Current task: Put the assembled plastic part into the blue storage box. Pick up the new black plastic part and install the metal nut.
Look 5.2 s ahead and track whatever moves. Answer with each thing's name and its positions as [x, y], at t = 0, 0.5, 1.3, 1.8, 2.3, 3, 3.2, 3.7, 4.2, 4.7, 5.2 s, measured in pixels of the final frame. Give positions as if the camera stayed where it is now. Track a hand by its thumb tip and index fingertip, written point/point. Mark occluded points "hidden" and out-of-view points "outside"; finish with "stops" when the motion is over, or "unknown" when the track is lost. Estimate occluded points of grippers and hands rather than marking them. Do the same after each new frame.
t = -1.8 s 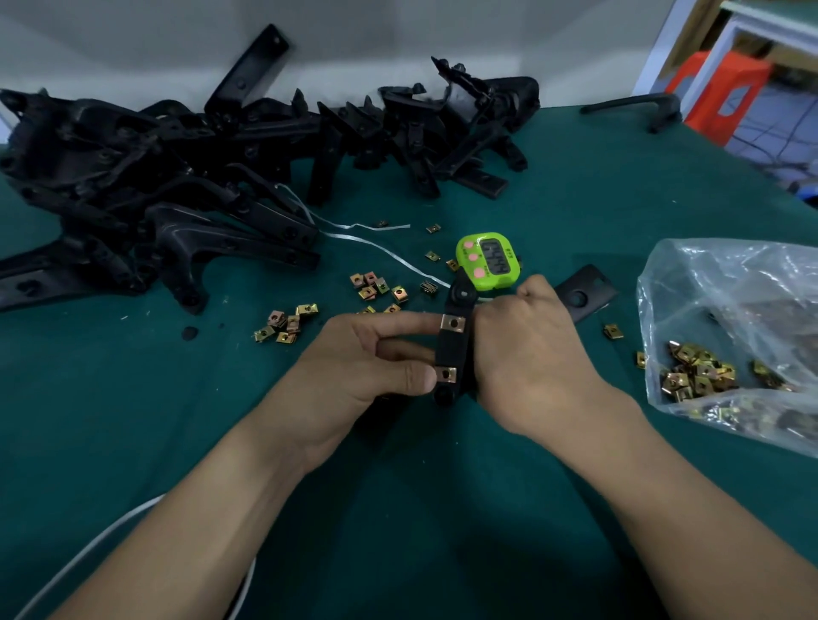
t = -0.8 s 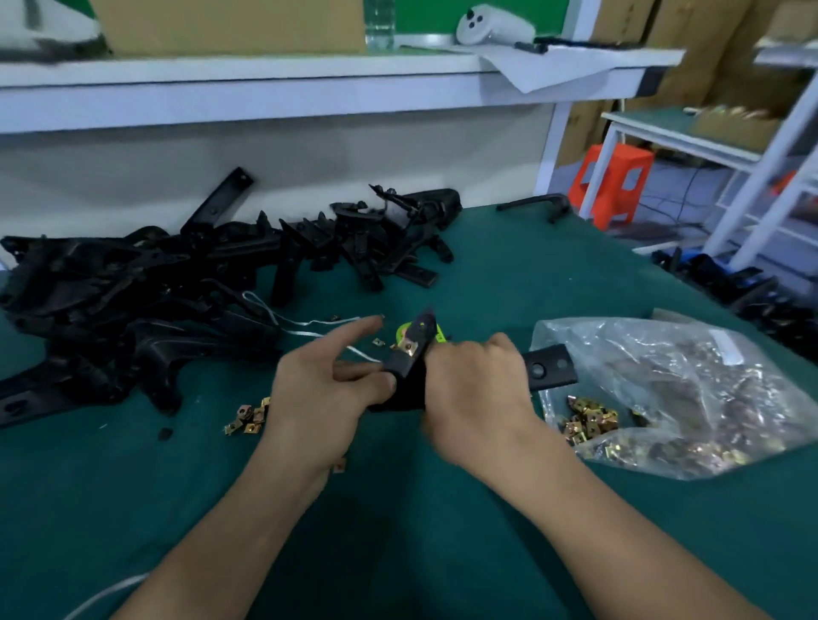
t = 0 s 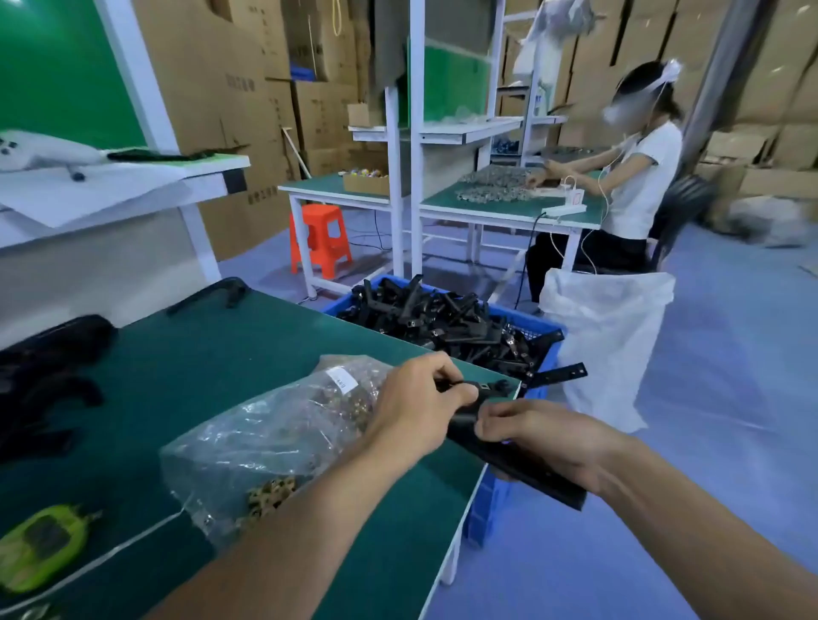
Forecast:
black plastic bracket: [498, 441] [429, 296] hidden hidden hidden hidden hidden hidden hidden hidden hidden
black plastic bracket: hidden hidden hidden outside outside outside outside outside [0, 545] outside outside
left hand: [473, 389]/[457, 385] [408, 259]/[386, 261] outside outside outside outside outside outside outside/[0, 603] [12, 607]/[14, 619] outside
right hand: [473, 438]/[489, 442] [446, 281]/[469, 288] outside outside outside outside outside outside [83, 535]/[78, 550] [67, 558]/[73, 563] [38, 605]/[44, 594]

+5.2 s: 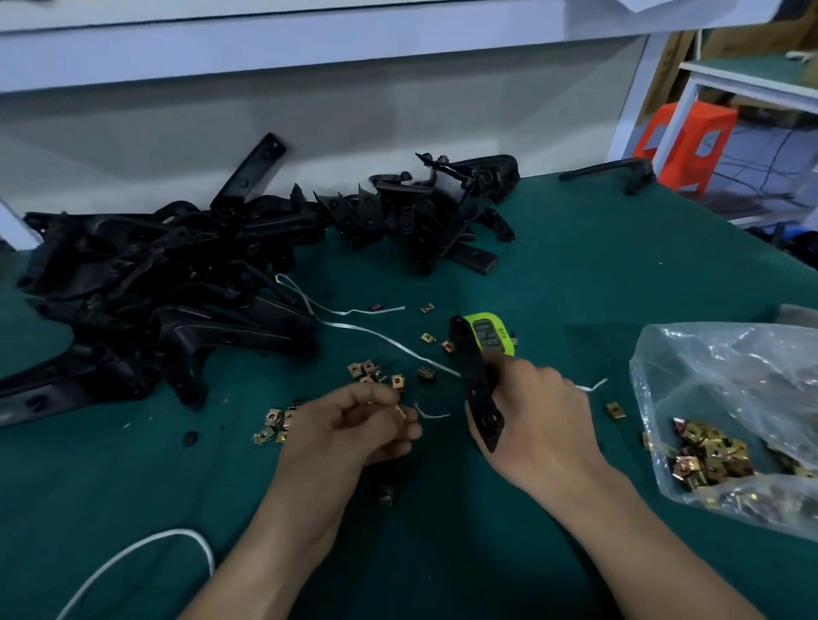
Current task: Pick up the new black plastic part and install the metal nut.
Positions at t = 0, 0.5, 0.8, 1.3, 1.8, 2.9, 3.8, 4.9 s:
black plastic bracket: [481, 378] [460, 397] [457, 402] [456, 405] [442, 417] [443, 438] [517, 357] [446, 404]
brass clip nut: [401, 410] [394, 403] [403, 409] [419, 421] [399, 413] [413, 420] [506, 323] [421, 377]
brass clip nut: hidden hidden hidden hidden hidden hidden [476, 380] [402, 435]
left hand: [398, 409]/[400, 402] [395, 413]/[404, 387] [410, 435]/[418, 410] [425, 452]/[410, 416] [408, 432]/[402, 407] [405, 428]/[398, 414] [466, 372]/[466, 384] [394, 421]/[392, 443]
right hand: [480, 393]/[484, 387] [473, 408]/[467, 402] [464, 409]/[458, 395] [469, 418]/[461, 390] [460, 418]/[451, 398] [466, 423]/[448, 406] [523, 374]/[518, 362] [469, 411]/[465, 393]

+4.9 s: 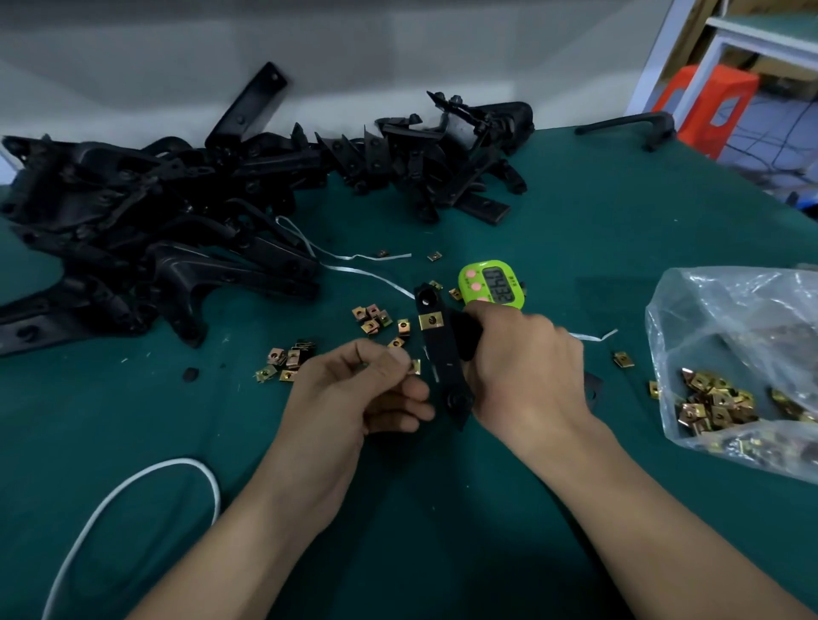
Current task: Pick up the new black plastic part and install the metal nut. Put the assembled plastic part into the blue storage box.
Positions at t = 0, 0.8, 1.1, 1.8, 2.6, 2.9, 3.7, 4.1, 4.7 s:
black plastic bracket: [455, 348] [451, 351] [446, 365] [481, 319] outside outside hidden hidden hidden
brass clip nut: [431, 320] [424, 329] [418, 342] [454, 291] outside hidden hidden hidden hidden
brass clip nut: [415, 367] [436, 383] hidden hidden hidden hidden hidden hidden hidden
handful of brass clip nuts: [713, 400] [713, 400] [713, 400] [713, 400] hidden hidden hidden [681, 385] [379, 337]
left hand: [408, 353]/[405, 374] [433, 377]/[427, 398] [449, 390]/[440, 410] [471, 326]/[472, 263] outside outside [497, 276]/[539, 276] [385, 339]/[416, 328] [314, 370]/[317, 327]
right hand: [478, 355]/[475, 337] [486, 352]/[478, 337] [476, 355]/[470, 347] [481, 357]/[477, 311] outside outside [716, 373]/[696, 371] [694, 417]/[654, 388] [411, 331]/[373, 319]

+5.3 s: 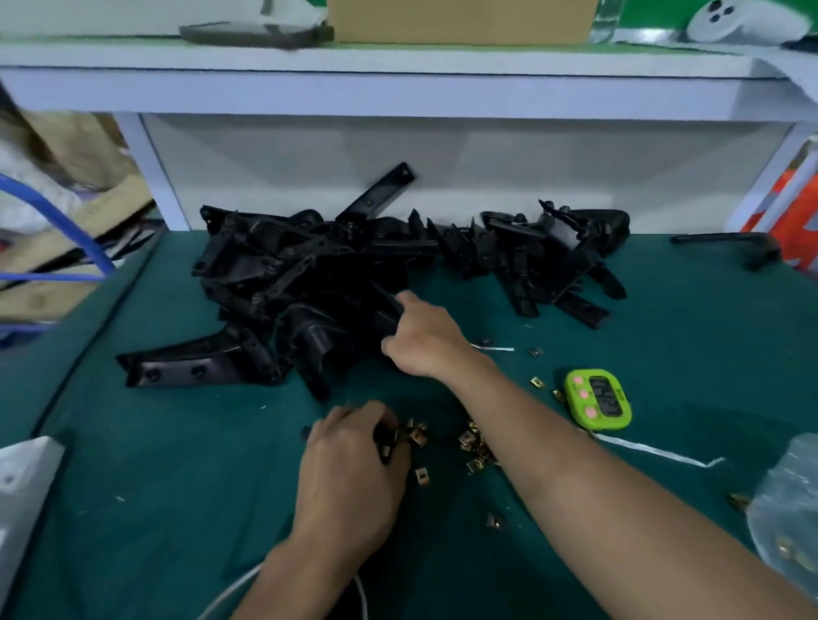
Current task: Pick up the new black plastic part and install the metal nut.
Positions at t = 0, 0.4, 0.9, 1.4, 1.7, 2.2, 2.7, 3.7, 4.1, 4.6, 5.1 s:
black plastic bracket: [326, 332] [356, 338] [441, 345] [549, 431] [622, 428] [622, 437] [618, 434] [607, 437] [597, 439] [576, 466] [576, 467]
brass clip nut: hidden hidden hidden hidden hidden hidden hidden hidden [507, 449] [521, 435] [524, 441]
left hand: [405, 441]/[401, 434] [401, 430]/[407, 409] [404, 405]/[380, 344] [497, 389]/[499, 422] [503, 446]/[516, 432] [540, 507]/[538, 492] [530, 476]/[538, 479] [518, 464]/[522, 477] [504, 449]/[519, 457] [499, 430]/[529, 432] [512, 436]/[531, 431]
right hand: [384, 338]/[395, 294] [385, 315]/[390, 286] [508, 381]/[479, 366] [540, 404]/[520, 373] [620, 363]/[609, 386] [618, 371]/[614, 396] [608, 376]/[608, 395] [599, 379]/[594, 394] [588, 385]/[585, 396] [527, 434]/[520, 427] [524, 440]/[530, 438]

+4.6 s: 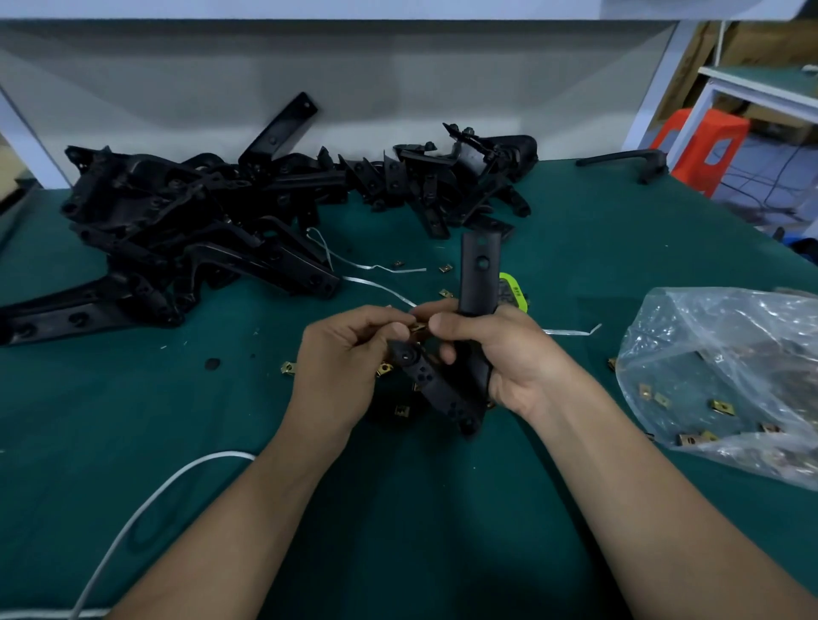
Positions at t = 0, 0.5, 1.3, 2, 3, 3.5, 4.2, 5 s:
black plastic bracket: [473, 352] [471, 352] [489, 330] [467, 335] [498, 327] stops
brass clip nut: [417, 327] [421, 333] [427, 343] [409, 345] [450, 318] stops
brass clip nut: hidden hidden hidden hidden hidden [400, 344] [432, 366] [440, 364]
left hand: [399, 328]/[419, 320] [412, 333]/[422, 319] [419, 327]/[427, 350] [391, 323]/[411, 342] [360, 333]/[382, 334] [389, 334]/[401, 358] [460, 383]/[443, 355] [446, 376]/[444, 343]
right hand: [426, 329]/[415, 320] [422, 333]/[426, 329] [470, 274]/[465, 291] [455, 279]/[447, 299] [486, 275]/[477, 286] [491, 274]/[477, 284] [487, 273]/[476, 284] [482, 274]/[476, 285]

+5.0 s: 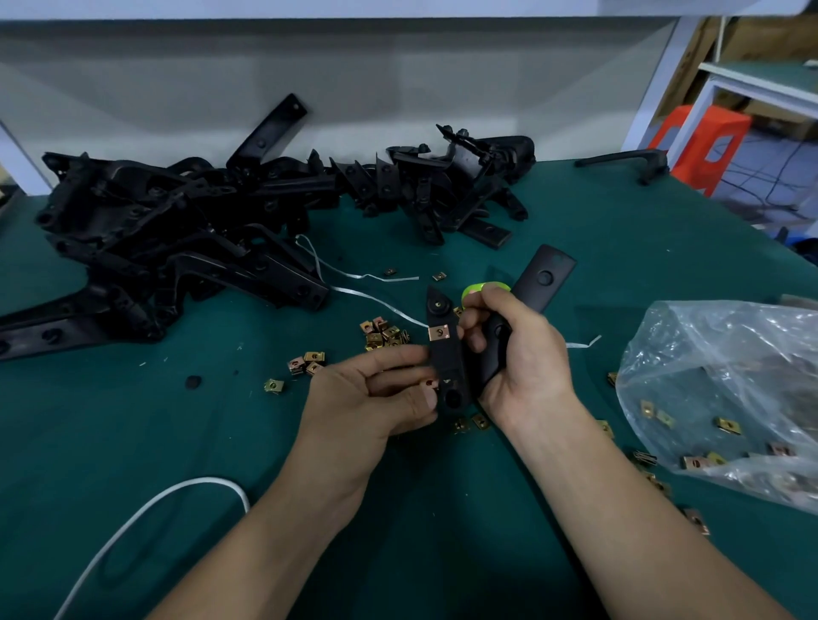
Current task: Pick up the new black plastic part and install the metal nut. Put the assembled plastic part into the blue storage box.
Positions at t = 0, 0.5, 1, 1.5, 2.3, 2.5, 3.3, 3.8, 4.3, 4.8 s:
black plastic bracket: [488, 343] [489, 343] [475, 351] [471, 352] [539, 319] [756, 323] hidden hidden hidden hidden
brass clip nut: [438, 332] [439, 337] [416, 356] [411, 344] [453, 298] [666, 268] hidden hidden hidden hidden
left hand: [436, 396]/[434, 362] [437, 408]/[429, 355] [465, 419]/[436, 348] [445, 394]/[401, 321] [467, 353]/[500, 336] [690, 310]/[697, 323] outside [388, 327]/[418, 321] [379, 393]/[373, 381] [320, 345]/[327, 356]
right hand: [475, 286]/[468, 299] [475, 285]/[466, 302] [467, 285]/[453, 311] [466, 284]/[453, 309] [507, 339]/[487, 336] [711, 336]/[679, 327] outside [569, 353]/[541, 340] [386, 285]/[363, 269] [287, 243]/[294, 253]

